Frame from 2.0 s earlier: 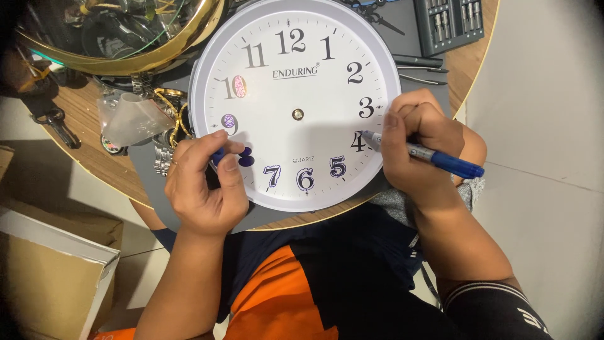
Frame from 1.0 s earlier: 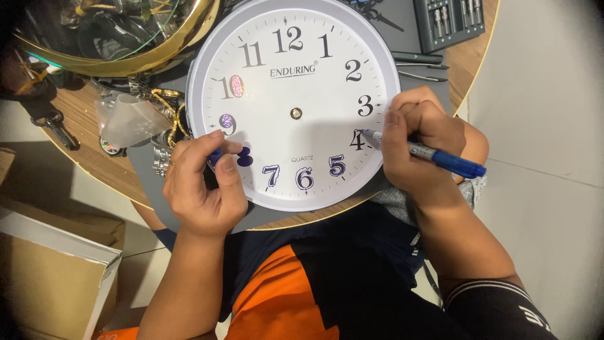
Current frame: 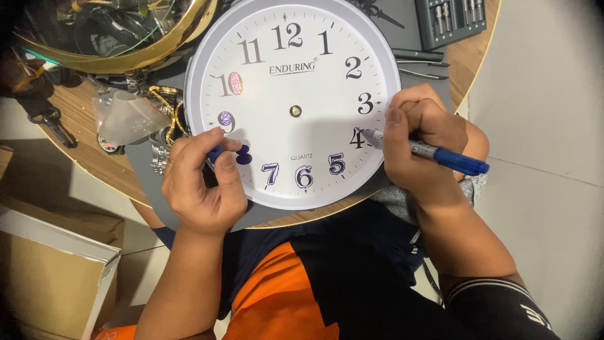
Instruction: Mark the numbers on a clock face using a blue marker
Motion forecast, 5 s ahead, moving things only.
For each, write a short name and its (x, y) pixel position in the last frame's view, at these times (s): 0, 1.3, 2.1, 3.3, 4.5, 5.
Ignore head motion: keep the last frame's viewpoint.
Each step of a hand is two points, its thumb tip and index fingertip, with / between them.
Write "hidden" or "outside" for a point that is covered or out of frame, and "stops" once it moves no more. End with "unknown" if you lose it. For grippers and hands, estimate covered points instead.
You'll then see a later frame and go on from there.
blue and silver marker: (426, 151) (424, 152) (432, 182) (421, 166) (424, 168) (426, 163)
right hand: (391, 106)/(404, 143) (391, 108)/(401, 148) (410, 138)/(412, 160) (393, 119)/(403, 154) stops

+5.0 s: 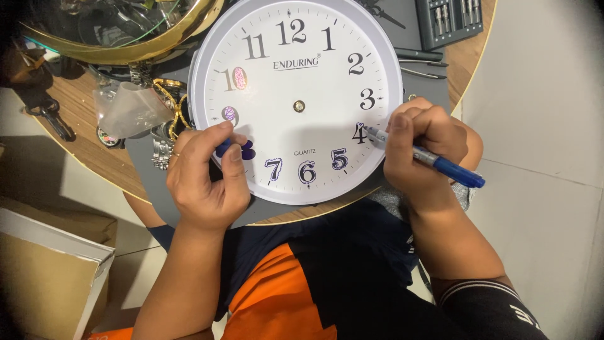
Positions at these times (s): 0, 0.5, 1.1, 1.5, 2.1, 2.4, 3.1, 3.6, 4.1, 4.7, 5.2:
blue and silver marker: (424, 156) (421, 157) (422, 158) (418, 157) (452, 110) (453, 90) (452, 83) (449, 99) (451, 79) (458, 200) (453, 209)
small blue marker cap: (224, 146) (223, 145) (224, 146) (223, 146) (196, 150) (172, 149) hidden hidden hidden (325, 184) (332, 192)
left hand: (233, 144)/(231, 124) (233, 142)/(231, 122) (234, 142)/(232, 122) (233, 142)/(231, 122) (208, 146)/(195, 128) (189, 151)/(181, 128) (261, 268)/(252, 257) (311, 206)/(314, 208) (334, 202)/(345, 196) (330, 196)/(334, 179) (332, 203)/(338, 185)
right hand: (396, 113)/(402, 147) (394, 115)/(400, 150) (392, 115)/(400, 148) (390, 114)/(398, 147) (437, 83)/(434, 72) (453, 74)/(440, 56) (439, 53)/(420, 37) (439, 41)/(409, 87) (424, 49)/(420, 49) (463, 168)/(432, 194) (451, 176)/(425, 204)

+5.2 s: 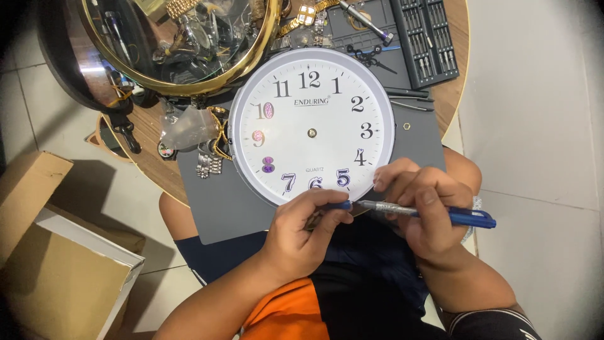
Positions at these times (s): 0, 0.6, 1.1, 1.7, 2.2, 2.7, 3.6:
blue and silver marker: (425, 212) (418, 211) (399, 221) (391, 203) (397, 217) (410, 213) (389, 243)
left hand: (339, 214)/(344, 200) (347, 219)/(354, 205) (341, 209)/(352, 204) (337, 202)/(349, 194) (338, 204)/(350, 204) (325, 203)/(345, 203) (337, 208)/(334, 240)
right hand: (420, 188)/(406, 211) (406, 182)/(397, 206) (383, 204)/(377, 218) (385, 186)/(374, 205) (388, 202)/(378, 217) (408, 194)/(397, 212) (362, 228)/(367, 233)

